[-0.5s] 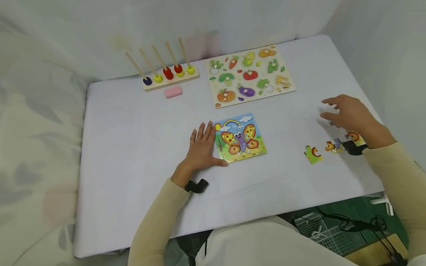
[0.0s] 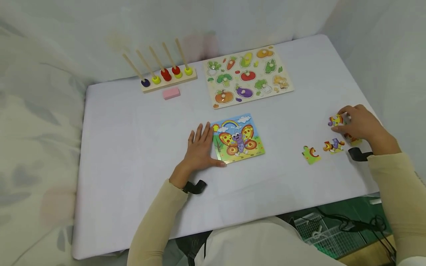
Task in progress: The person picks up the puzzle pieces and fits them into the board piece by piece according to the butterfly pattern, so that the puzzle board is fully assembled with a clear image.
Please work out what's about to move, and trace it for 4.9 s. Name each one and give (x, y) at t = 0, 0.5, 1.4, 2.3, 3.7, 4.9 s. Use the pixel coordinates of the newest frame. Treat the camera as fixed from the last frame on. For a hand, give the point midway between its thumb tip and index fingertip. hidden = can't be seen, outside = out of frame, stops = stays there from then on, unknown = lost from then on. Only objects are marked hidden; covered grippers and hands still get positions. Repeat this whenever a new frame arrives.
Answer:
yellow spotted wing puzzle piece: (337, 121) (334, 121) (276, 130) (253, 137) (248, 133) (248, 133)
right hand: (333, 121) (331, 119) (271, 131) (249, 139) (247, 134) (262, 124)

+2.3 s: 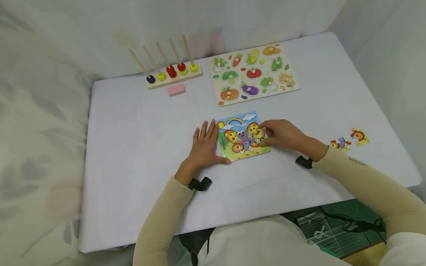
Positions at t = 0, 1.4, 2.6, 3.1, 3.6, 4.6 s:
green corner puzzle piece: (317, 154) (317, 154) (317, 154) (317, 154) (317, 154) (320, 143)
right hand: (255, 137) (252, 132) (267, 122) (327, 134) (317, 155) (320, 143)

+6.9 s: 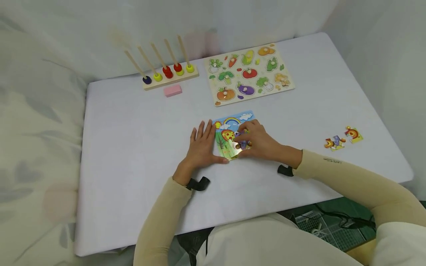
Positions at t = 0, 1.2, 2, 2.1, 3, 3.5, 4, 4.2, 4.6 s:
right hand: (232, 149) (227, 151) (226, 149) (226, 149) (227, 149) (249, 131) (332, 140) (337, 143) (337, 145)

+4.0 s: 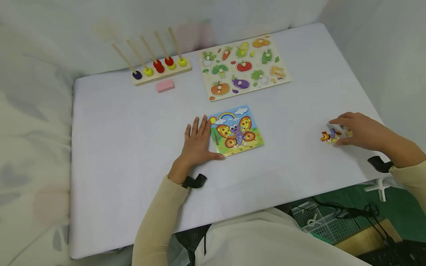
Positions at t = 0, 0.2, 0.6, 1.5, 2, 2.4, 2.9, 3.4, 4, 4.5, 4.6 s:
purple butterfly body puzzle piece: (331, 136) (331, 136) (332, 137) (303, 135) (299, 132) (249, 140) (240, 142) stops
right hand: (328, 134) (333, 137) (332, 139) (304, 133) (300, 133) (251, 142) (236, 143) stops

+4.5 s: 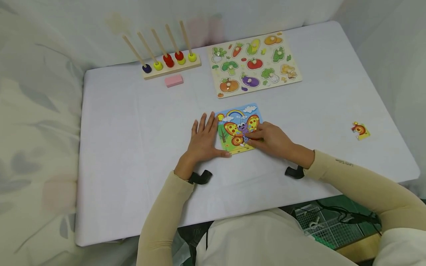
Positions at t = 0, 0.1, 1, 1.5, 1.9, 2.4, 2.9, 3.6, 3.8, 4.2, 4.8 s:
orange wing corner puzzle piece: (360, 131) (360, 131) (360, 131) (361, 131) (357, 132) (340, 126) (290, 133) (265, 140) (264, 138) (259, 137) hidden
right hand: (242, 140) (242, 140) (332, 117) (359, 134) (356, 134) (343, 125) (288, 130) (264, 141) (262, 140) (257, 138) unknown

